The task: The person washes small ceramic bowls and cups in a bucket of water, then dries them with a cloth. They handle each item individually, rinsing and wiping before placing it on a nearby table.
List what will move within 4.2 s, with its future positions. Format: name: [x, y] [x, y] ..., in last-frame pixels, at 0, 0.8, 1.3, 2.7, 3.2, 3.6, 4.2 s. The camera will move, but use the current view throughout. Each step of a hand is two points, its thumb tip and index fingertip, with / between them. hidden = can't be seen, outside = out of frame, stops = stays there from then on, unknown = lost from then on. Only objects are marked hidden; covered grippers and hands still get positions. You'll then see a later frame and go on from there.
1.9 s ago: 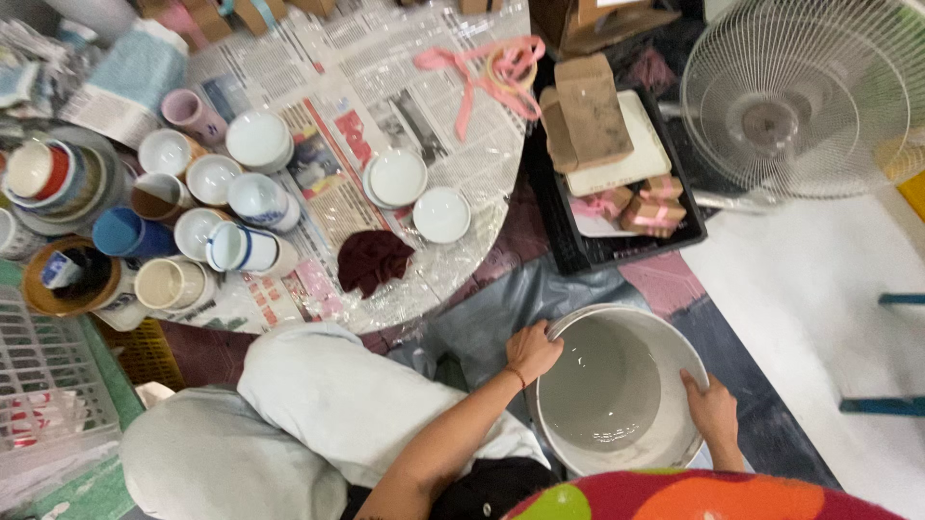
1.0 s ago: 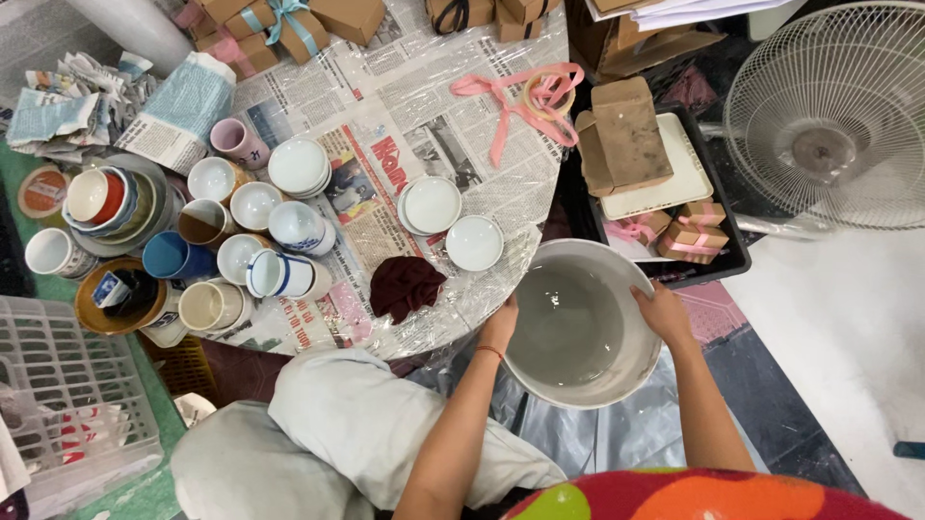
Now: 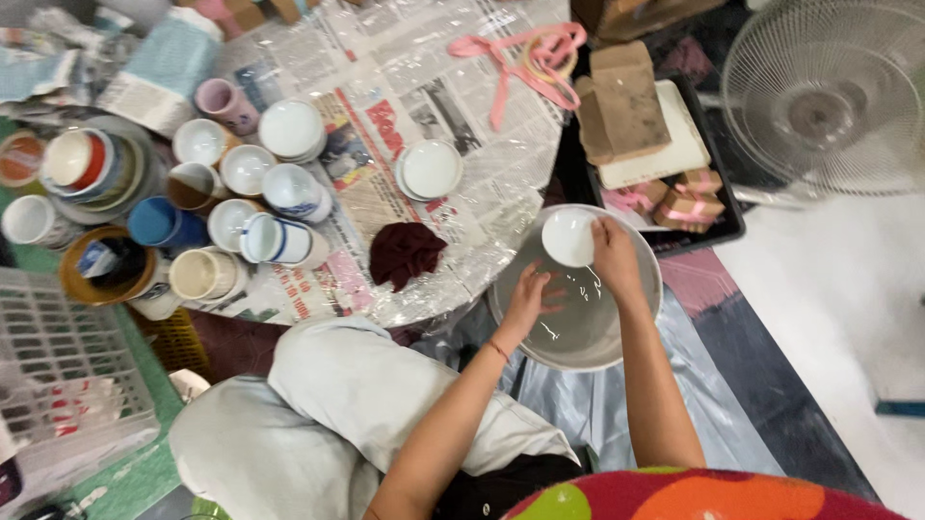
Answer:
small white bowl with blue patterned outside: [571, 237] [545, 291] [555, 274] [550, 295] [554, 288] [573, 299] [550, 286]
left hand: [543, 277]/[547, 267] [538, 276]/[541, 279] [537, 273]/[547, 272] [535, 277]/[542, 280] [532, 273]/[546, 277] [563, 292]/[555, 305] [536, 258]/[560, 252]
right hand: [598, 224]/[595, 225] [558, 278]/[556, 262] [557, 303]/[558, 268] [569, 283]/[557, 284] [570, 277]/[560, 278] [602, 276]/[582, 295] [549, 322]/[554, 279]

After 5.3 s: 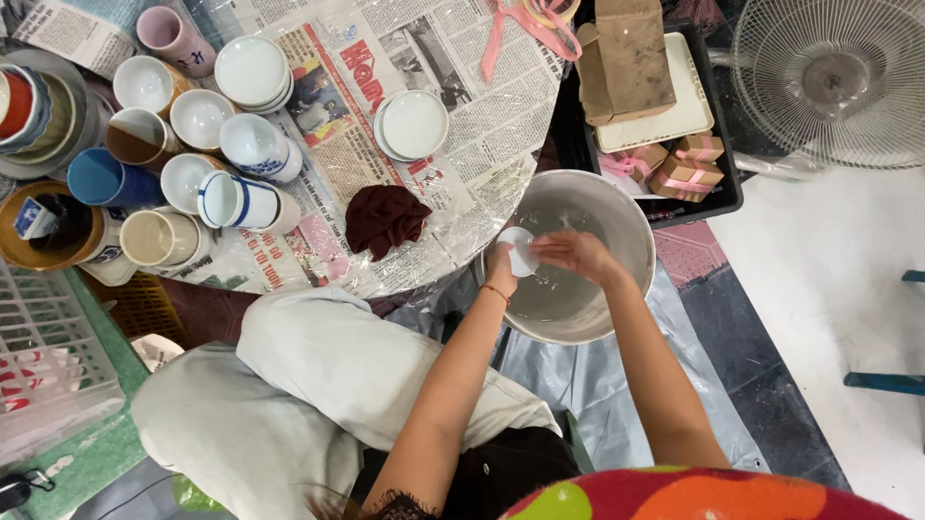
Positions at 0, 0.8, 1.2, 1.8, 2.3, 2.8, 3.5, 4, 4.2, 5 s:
small white bowl with blue patterned outside: [517, 251] [535, 233] [540, 231] [542, 236] [514, 249] [518, 249] [530, 243] [544, 246] stops
left hand: [511, 243]/[514, 222] [514, 216]/[529, 206] [512, 214]/[527, 204] [519, 213]/[539, 205] [510, 244]/[501, 223] [513, 241]/[509, 226] [511, 218]/[534, 221] [530, 221]/[541, 226] [521, 218]/[521, 223] [532, 224]/[532, 235]
right hand: [560, 232]/[542, 238] [542, 292]/[538, 249] [531, 283]/[524, 249] [554, 271]/[549, 230] [566, 255]/[575, 247] [560, 230]/[542, 235] [539, 258]/[531, 230] [532, 263]/[549, 215] [547, 260]/[543, 221] [541, 257]/[550, 238]

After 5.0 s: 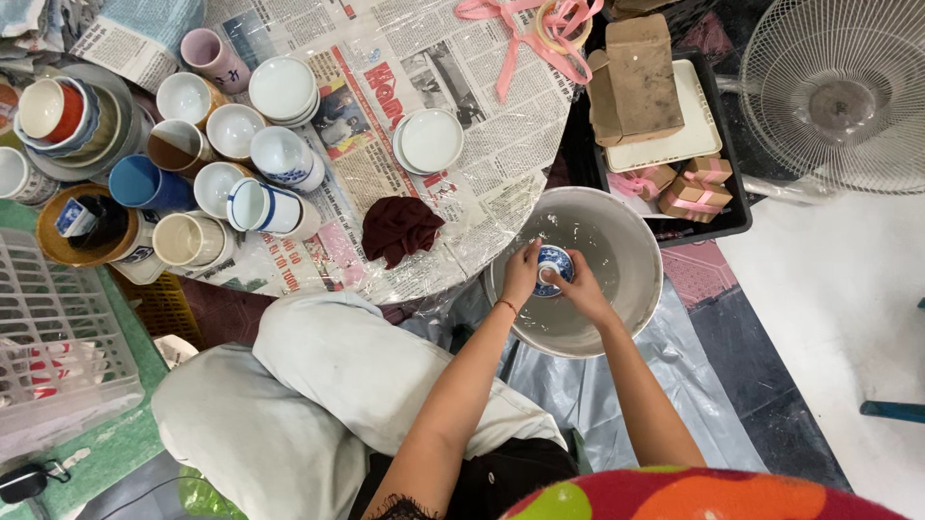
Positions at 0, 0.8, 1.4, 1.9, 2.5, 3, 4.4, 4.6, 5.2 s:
small white bowl with blue patterned outside: [551, 270] [565, 255] [576, 243] [589, 255] [480, 242] hidden [473, 280] [479, 271] [457, 275]
dark maroon cloth: [399, 230] [399, 230] [399, 230] [399, 230] [468, 200] [516, 226] [485, 259] [479, 277] [540, 259]
left hand: [538, 242]/[538, 253] [524, 255]/[519, 252] [555, 247]/[558, 243] [487, 232]/[499, 208] [452, 206]/[461, 187] [434, 235]/[450, 209] [448, 276]/[468, 239] [442, 273]/[476, 236] [423, 260]/[456, 228]
right hand: [546, 274]/[555, 256] [535, 278]/[537, 273] [585, 259]/[591, 255] [597, 272]/[604, 268] [505, 267]/[506, 262] [551, 278]/[561, 280] [476, 291]/[486, 276] [467, 308]/[473, 292] [558, 241]/[543, 226]

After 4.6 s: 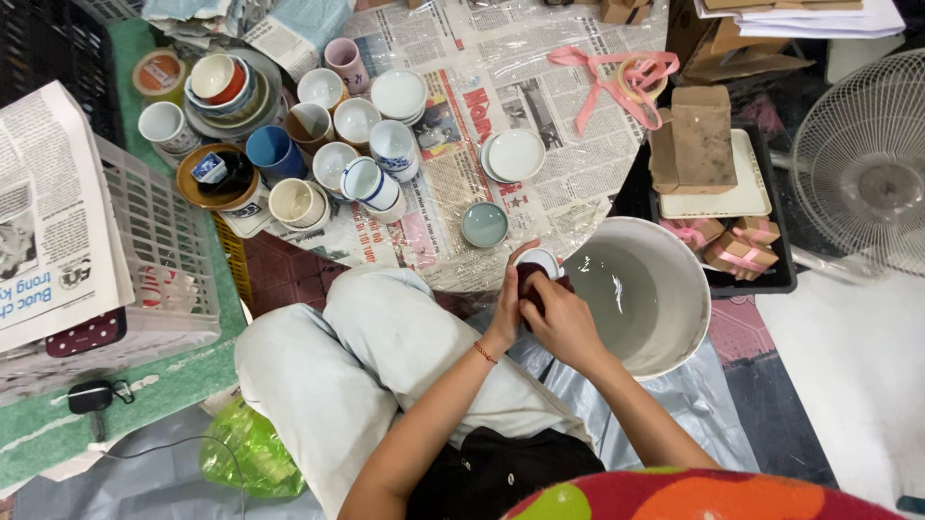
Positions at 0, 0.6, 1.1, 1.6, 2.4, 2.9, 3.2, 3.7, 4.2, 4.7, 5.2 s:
small white bowl with blue patterned outside: [538, 270] [519, 270] [567, 282] [560, 261] [561, 207] [556, 229] stops
dark maroon cloth: [533, 280] [588, 280] [601, 281] [593, 284] [524, 265] [621, 306] [604, 296] [586, 292] [591, 306] [560, 320] [555, 305]
left hand: [507, 264]/[538, 242] [493, 250]/[524, 231] [546, 273]/[547, 249] [573, 263]/[555, 227] [573, 231]/[567, 181] [569, 256]/[573, 200] [567, 269]/[564, 238] [541, 324]/[526, 278] [534, 300]/[521, 286] [523, 288]/[523, 264] [523, 293]/[528, 288]
right hand: [524, 298]/[531, 286] [611, 260]/[598, 247] [585, 276]/[596, 266] [568, 305]/[586, 276] [515, 266]/[528, 253] [603, 311]/[621, 258] [606, 307]/[611, 261] [587, 305]/[593, 265] [589, 310]/[594, 280] [569, 298]/[551, 287] [566, 280]/[554, 288]

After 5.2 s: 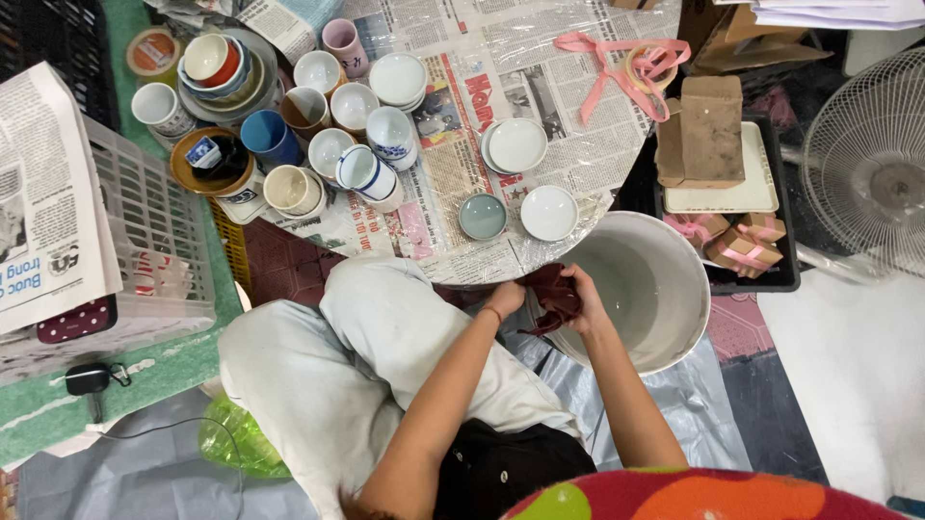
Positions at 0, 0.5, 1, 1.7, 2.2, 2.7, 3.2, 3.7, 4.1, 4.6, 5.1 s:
dark maroon cloth: [554, 296] [554, 299] [554, 298] [553, 300] [555, 295] [621, 294] [648, 274] [659, 278] [623, 317] [613, 313] [593, 320]
left hand: [521, 283]/[527, 278] [485, 268]/[497, 249] [490, 255]/[503, 243] [486, 234]/[495, 225] [537, 287]/[536, 286] [588, 331]/[573, 317] [637, 265]/[638, 248] [592, 280]/[603, 239] [601, 254]/[649, 287] [616, 319]/[619, 322] [612, 344]/[592, 335]
right hand: [565, 271]/[552, 278] [564, 275]/[547, 281] [567, 275]/[554, 280] [568, 279]/[559, 284] [572, 275]/[559, 277] [617, 296]/[613, 272] [638, 315]/[694, 256] [673, 283]/[674, 265] [631, 324]/[619, 291] [645, 329]/[637, 286] [602, 321]/[598, 303]

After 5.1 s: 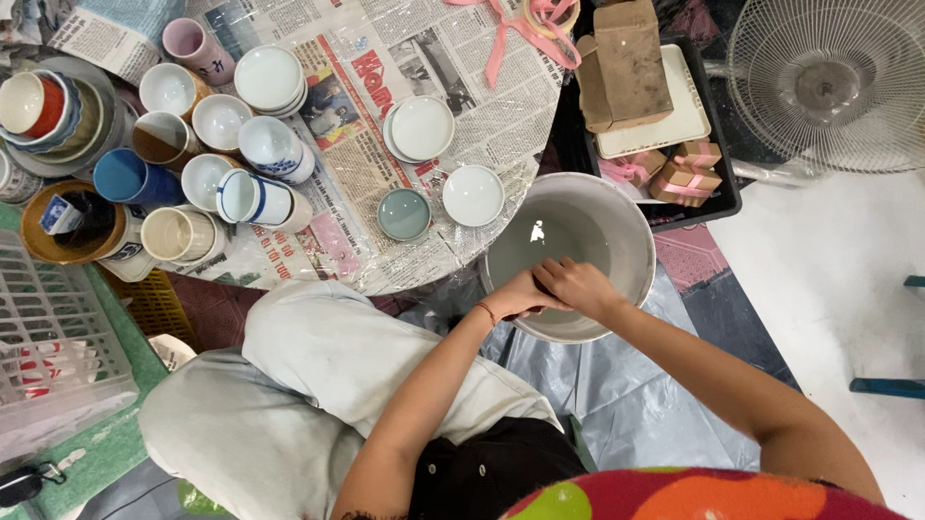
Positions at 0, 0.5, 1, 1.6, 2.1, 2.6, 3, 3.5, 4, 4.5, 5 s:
dark maroon cloth: [541, 289] [542, 279] [550, 282] [560, 256] [565, 275] [562, 291] [565, 281] [569, 283] [584, 279] stops
left hand: [564, 310]/[543, 304] [552, 284]/[545, 282] [542, 282]/[543, 281] [551, 267]/[546, 250] [526, 238]/[570, 251] [578, 303]/[574, 305] [579, 293]/[566, 280] [561, 287]/[559, 278] [590, 306]/[583, 309] [603, 289]/[585, 294] [582, 288]/[572, 282]
right hand: [550, 288]/[542, 271] [548, 273]/[543, 265] [558, 284]/[561, 278] [559, 278]/[552, 261] [566, 296]/[575, 261] [575, 284]/[557, 264] [572, 280]/[574, 278] [578, 303]/[578, 292] [597, 290]/[575, 283] [593, 266]/[588, 258] [584, 291]/[582, 276]

